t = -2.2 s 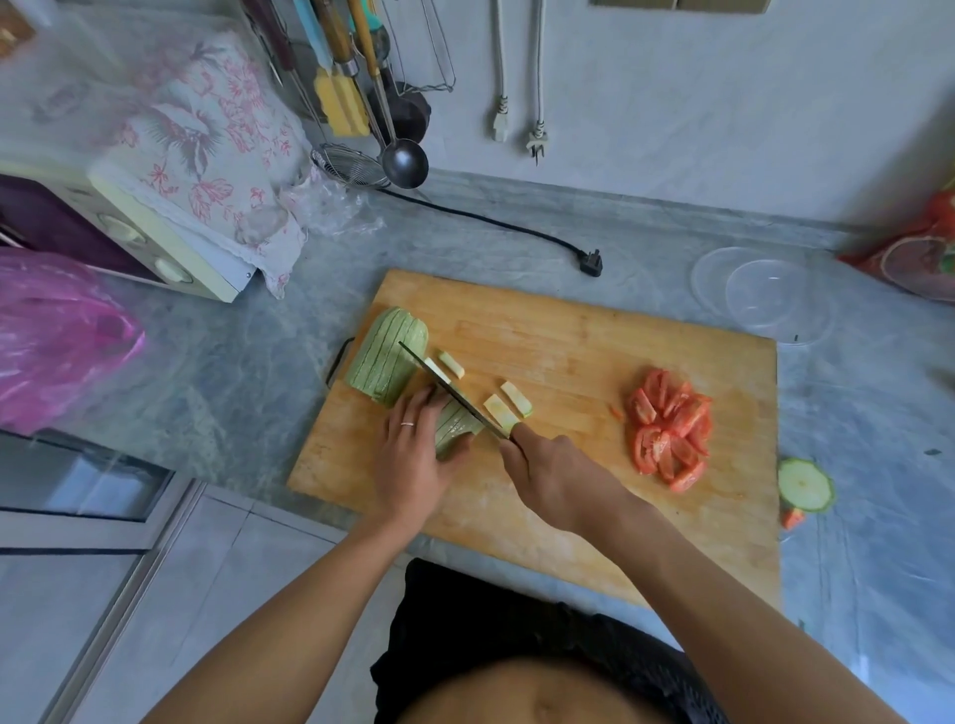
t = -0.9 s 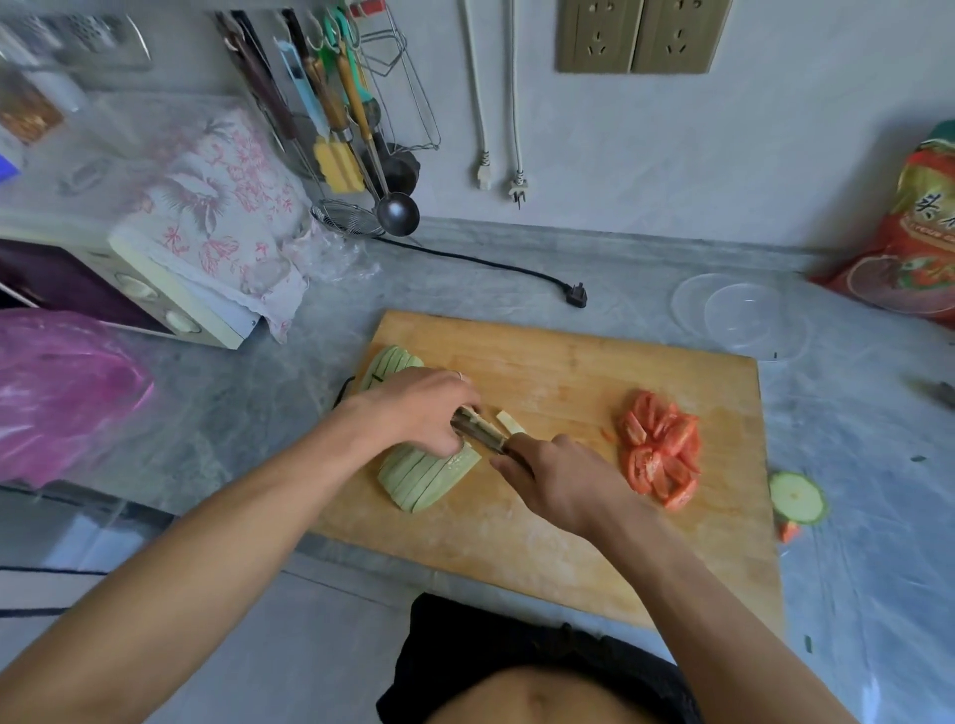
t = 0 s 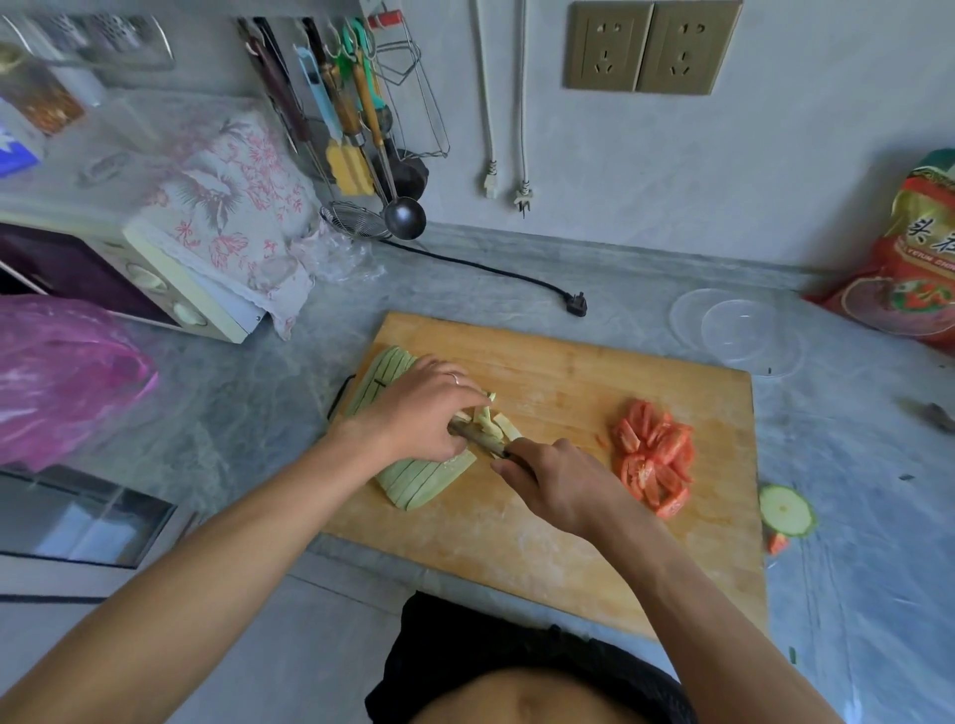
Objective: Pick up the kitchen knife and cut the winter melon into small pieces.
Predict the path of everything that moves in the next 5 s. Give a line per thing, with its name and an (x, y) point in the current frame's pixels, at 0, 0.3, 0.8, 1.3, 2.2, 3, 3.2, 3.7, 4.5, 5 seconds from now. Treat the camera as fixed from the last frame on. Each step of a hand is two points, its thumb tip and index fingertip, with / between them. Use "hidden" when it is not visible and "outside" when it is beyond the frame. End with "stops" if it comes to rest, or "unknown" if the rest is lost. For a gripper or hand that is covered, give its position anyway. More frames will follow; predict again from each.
cleaver with wooden handle: (475, 433) (474, 401) (480, 399) (456, 405) (454, 423) (399, 463) (406, 463) (419, 456) (429, 456) (453, 460)
scored pale green melon half: (422, 470) (427, 466) (427, 453) (405, 473) (390, 482) (406, 484) (407, 485) (417, 483) stops
pile of chopped melon pieces: (486, 417) (454, 417) stops
left hand: (464, 440)/(491, 402) (415, 432)/(415, 407) (464, 482)/(425, 418) (425, 501)/(429, 437) (418, 440)/(428, 424) (429, 499)/(418, 461) (433, 495)/(425, 459) (438, 490)/(424, 458) (439, 490)/(423, 469) (435, 494)/(426, 466)
right hand: (495, 458)/(511, 464) (509, 439)/(515, 471) (512, 439)/(513, 474) (484, 449)/(484, 482) (488, 473)/(478, 507) (437, 524)/(457, 568) (448, 520)/(468, 563) (453, 512)/(474, 550) (457, 515)/(473, 542) (487, 500)/(493, 536)

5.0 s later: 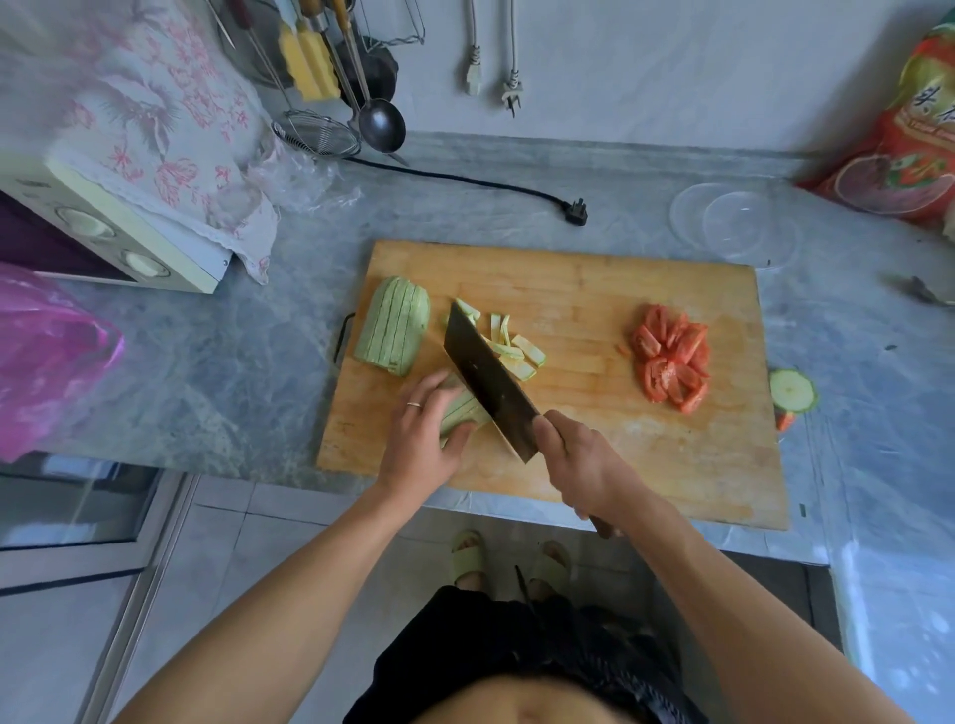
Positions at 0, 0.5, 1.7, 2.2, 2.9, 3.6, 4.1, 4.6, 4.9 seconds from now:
cleaver with wooden handle: (494, 385) (482, 393) (468, 398) (502, 391) (466, 401) (460, 396) (488, 393) (453, 404) (450, 404)
scored pale green melon half: (455, 411) (456, 413) (449, 412) (450, 413) (449, 414) (446, 417) (445, 417) stops
left hand: (470, 421)/(456, 395) (470, 422)/(453, 391) (467, 422)/(450, 393) (466, 427)/(448, 393) (459, 431)/(444, 393) (463, 428)/(449, 398) (461, 431)/(447, 395) (453, 433)/(440, 399) (453, 433)/(442, 397)
right hand: (536, 418)/(545, 451) (527, 437)/(545, 471) (504, 447)/(520, 466) (554, 414)/(559, 450) (516, 447)/(526, 473) (498, 445)/(519, 464) (533, 424)/(537, 461) (505, 452)/(530, 488) (498, 452)/(520, 483)

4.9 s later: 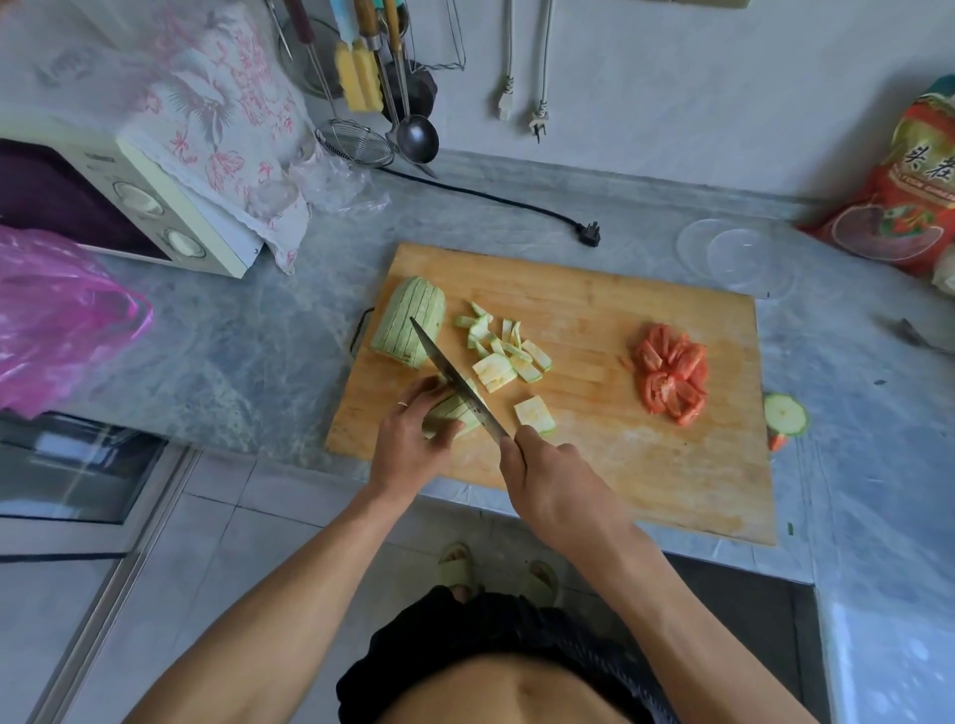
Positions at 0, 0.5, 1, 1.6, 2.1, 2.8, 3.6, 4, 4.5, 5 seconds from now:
cleaver with wooden handle: (464, 388) (480, 393) (495, 376) (473, 389) (466, 390) (470, 386) (454, 397) (486, 399) (465, 397) (457, 398)
right hand: (505, 436)/(522, 468) (516, 427)/(527, 457) (536, 412)/(541, 452) (515, 434)/(526, 466) (498, 439)/(515, 464) (511, 430)/(528, 467) (485, 445)/(500, 470) (524, 428)/(521, 465) (504, 444)/(522, 481) (489, 450)/(509, 478)

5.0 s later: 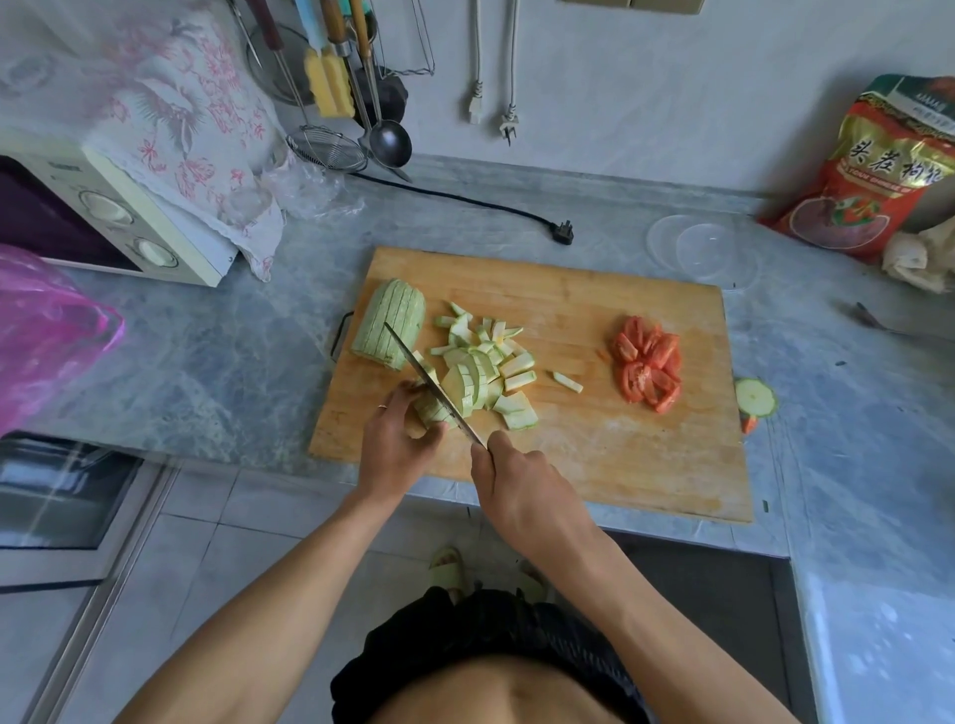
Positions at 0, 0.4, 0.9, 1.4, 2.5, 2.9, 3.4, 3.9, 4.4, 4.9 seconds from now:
cleaver with wooden handle: (440, 393) (439, 394) (469, 392) (447, 403) (438, 403) (444, 402) (458, 394) (439, 397) stops
right hand: (474, 442)/(494, 469) (467, 439)/(486, 463) (506, 419)/(507, 456) (489, 446)/(510, 484) (472, 449)/(492, 473) (480, 440)/(495, 471) (499, 431)/(512, 469) (480, 447)/(502, 478) (474, 446)/(494, 476) (476, 437)/(495, 469)

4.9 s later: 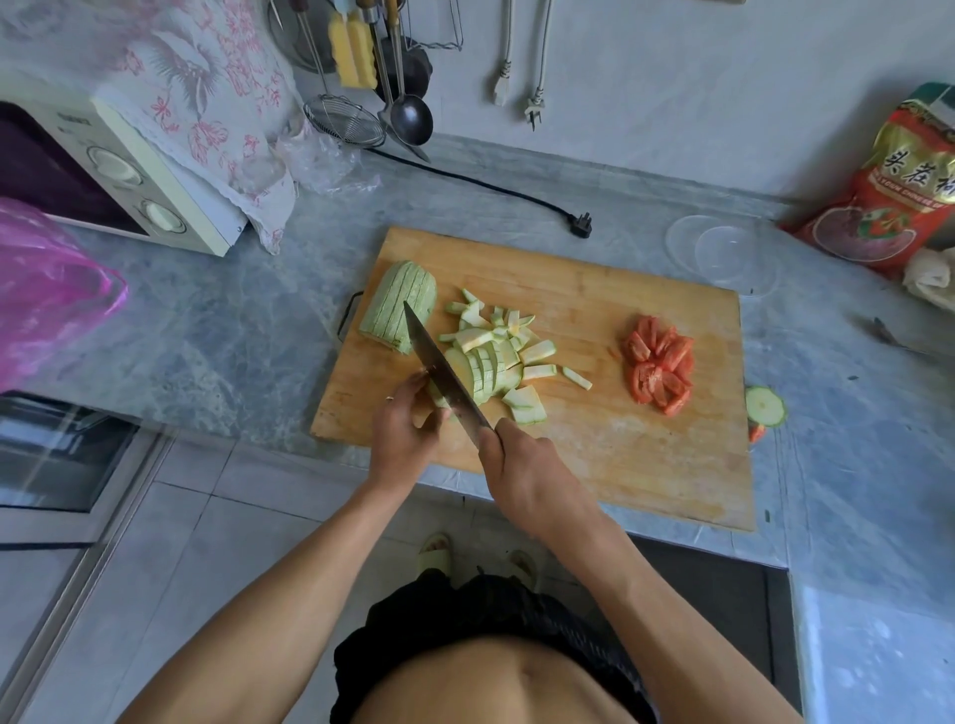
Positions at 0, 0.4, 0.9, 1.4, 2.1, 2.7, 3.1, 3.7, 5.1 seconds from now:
cleaver with wooden handle: (451, 384) (447, 380) (445, 381) (442, 379) (466, 392) (496, 353) (492, 356) (496, 379) (551, 322)
left hand: (450, 406)/(436, 377) (448, 408)/(432, 377) (439, 410)/(433, 372) (438, 411)/(434, 376) (450, 426)/(444, 386) (451, 402)/(440, 372) (419, 378)/(407, 342) (455, 356)/(474, 333) (472, 371)/(450, 329)
right hand: (485, 429)/(502, 462) (483, 426)/(493, 450) (480, 425)/(489, 446) (472, 424)/(485, 447) (503, 429)/(510, 461) (539, 390)/(538, 430) (525, 403)/(552, 414) (517, 428)/(542, 400) (568, 382)/(560, 387)

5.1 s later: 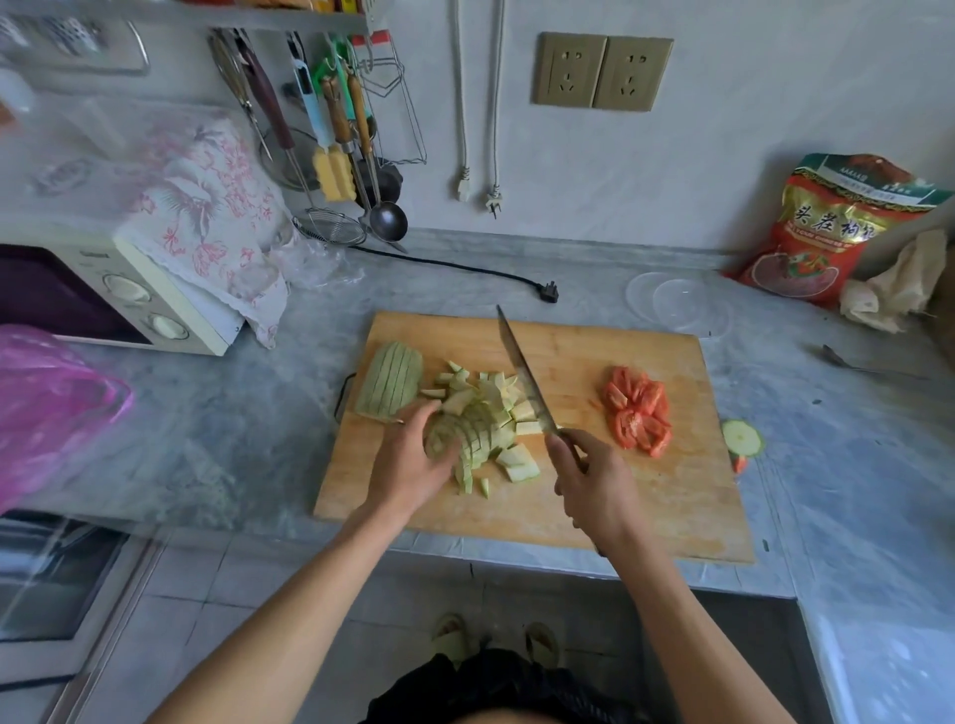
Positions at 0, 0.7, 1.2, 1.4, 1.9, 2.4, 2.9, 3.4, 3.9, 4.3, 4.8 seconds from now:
cleaver with wooden handle: (530, 382) (533, 394) (532, 377) (524, 364) (537, 352) (535, 353) (516, 341) (523, 333) (513, 341) (507, 344) (550, 363)
scored pale green melon half: (389, 381) (389, 381) (389, 381) (389, 381) (389, 381) (389, 381) (389, 381) (398, 376) (396, 388) (403, 452) (381, 439)
pile of chopped melon pieces: (480, 419) (476, 393) (473, 386) (482, 378) (485, 380) (485, 381) (479, 383) (475, 383) (475, 383) (475, 383) (475, 374)
left hand: (464, 435)/(440, 399) (518, 443)/(456, 374) (481, 414)/(443, 379) (477, 403)/(458, 361) (485, 393)/(450, 361) (450, 396)/(462, 362) (460, 379)/(449, 353) (420, 389)/(373, 346) (426, 399)/(371, 356) (398, 486)/(419, 413) (523, 461)/(539, 403)
right hand: (552, 435)/(546, 441) (542, 441)/(534, 455) (546, 425)/(537, 434) (543, 408)/(538, 418) (557, 396)/(550, 407) (559, 395)/(553, 410) (541, 379)/(539, 394) (553, 370)/(546, 379) (531, 380)/(530, 394) (519, 386)/(522, 398) (571, 408)/(562, 412)

